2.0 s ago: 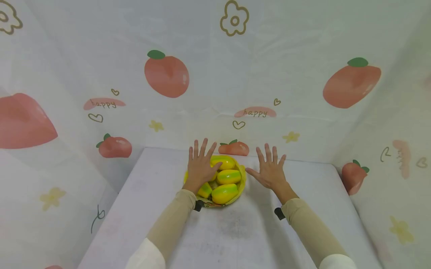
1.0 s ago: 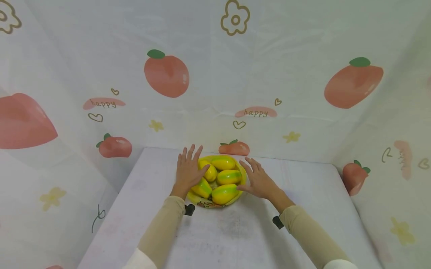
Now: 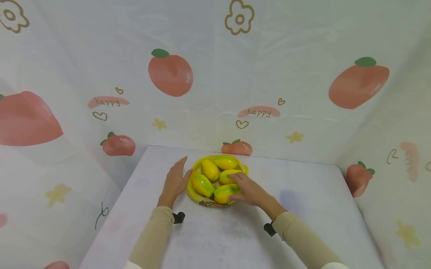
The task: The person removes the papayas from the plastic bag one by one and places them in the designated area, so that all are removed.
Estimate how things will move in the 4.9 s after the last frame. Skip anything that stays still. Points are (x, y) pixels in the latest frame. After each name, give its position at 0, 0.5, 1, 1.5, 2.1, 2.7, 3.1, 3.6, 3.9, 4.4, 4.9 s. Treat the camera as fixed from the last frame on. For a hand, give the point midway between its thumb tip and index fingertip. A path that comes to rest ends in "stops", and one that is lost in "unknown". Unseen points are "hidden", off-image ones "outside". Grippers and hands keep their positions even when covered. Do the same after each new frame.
yellow-green papaya: (226, 194) (226, 194) (224, 194) (223, 195) (223, 194) (223, 189) (225, 184) (230, 177) (236, 172) (248, 167) (258, 165)
left hand: (186, 164) (186, 169) (185, 173) (188, 176) stops
right hand: (226, 190) (223, 191) (221, 194) (222, 197) (222, 196) (222, 191) (225, 186) (232, 179) (236, 174) (247, 169) (258, 166)

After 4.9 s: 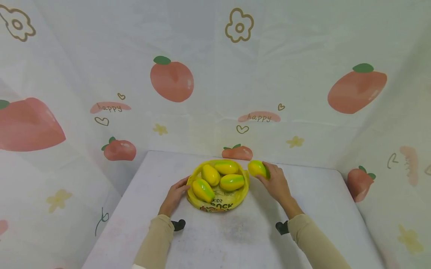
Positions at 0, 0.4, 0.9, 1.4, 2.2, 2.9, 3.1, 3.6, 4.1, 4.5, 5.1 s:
yellow-green papaya: (259, 170) (266, 170) (266, 169) (265, 169) (265, 171) (269, 167) (268, 168) stops
right hand: (258, 170) (267, 171) (268, 170) (267, 171) (267, 171) (266, 170) (265, 170) (255, 169) (244, 172) (235, 176) (227, 180)

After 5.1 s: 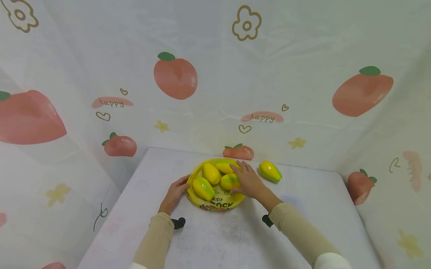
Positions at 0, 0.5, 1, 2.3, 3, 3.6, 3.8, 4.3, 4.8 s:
yellow-green papaya: (231, 182) (230, 182) (229, 183) (225, 185) (231, 177) (243, 175) (248, 176) (262, 179) (266, 181)
right hand: (228, 179) (224, 183) (224, 184) (222, 187) (230, 179) (241, 177) (246, 178) (260, 180) (264, 183)

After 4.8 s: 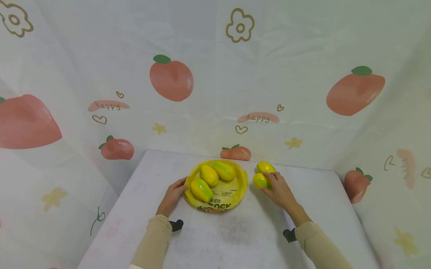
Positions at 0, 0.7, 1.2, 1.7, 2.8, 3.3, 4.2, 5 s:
right hand: (262, 183) (261, 184) (259, 184) (260, 183) (244, 181) (232, 180) (215, 182) (203, 187)

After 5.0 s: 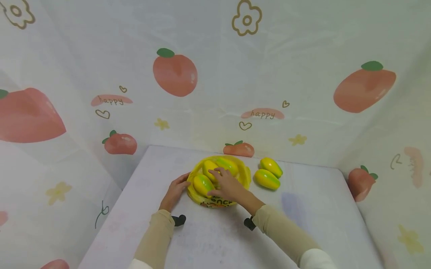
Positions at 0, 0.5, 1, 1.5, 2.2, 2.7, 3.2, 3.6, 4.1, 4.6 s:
yellow-green papaya: (203, 186) (203, 186) (202, 185) (202, 185) (202, 185) (203, 181) (211, 176) (219, 173) (231, 171) (243, 168)
right hand: (206, 184) (202, 185) (198, 185) (199, 188) (202, 186) (203, 182) (211, 178) (220, 175) (231, 172) (244, 170)

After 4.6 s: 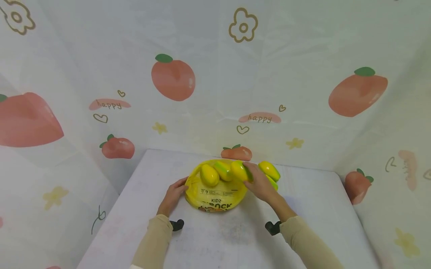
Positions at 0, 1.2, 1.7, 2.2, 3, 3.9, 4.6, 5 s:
yellow-green papaya: (241, 171) (270, 169) (279, 169) (287, 171) (290, 178) (289, 180) (290, 182) (287, 179)
right hand: (242, 173) (272, 171) (282, 171) (291, 174) (294, 180) (292, 182) (294, 180) (288, 174)

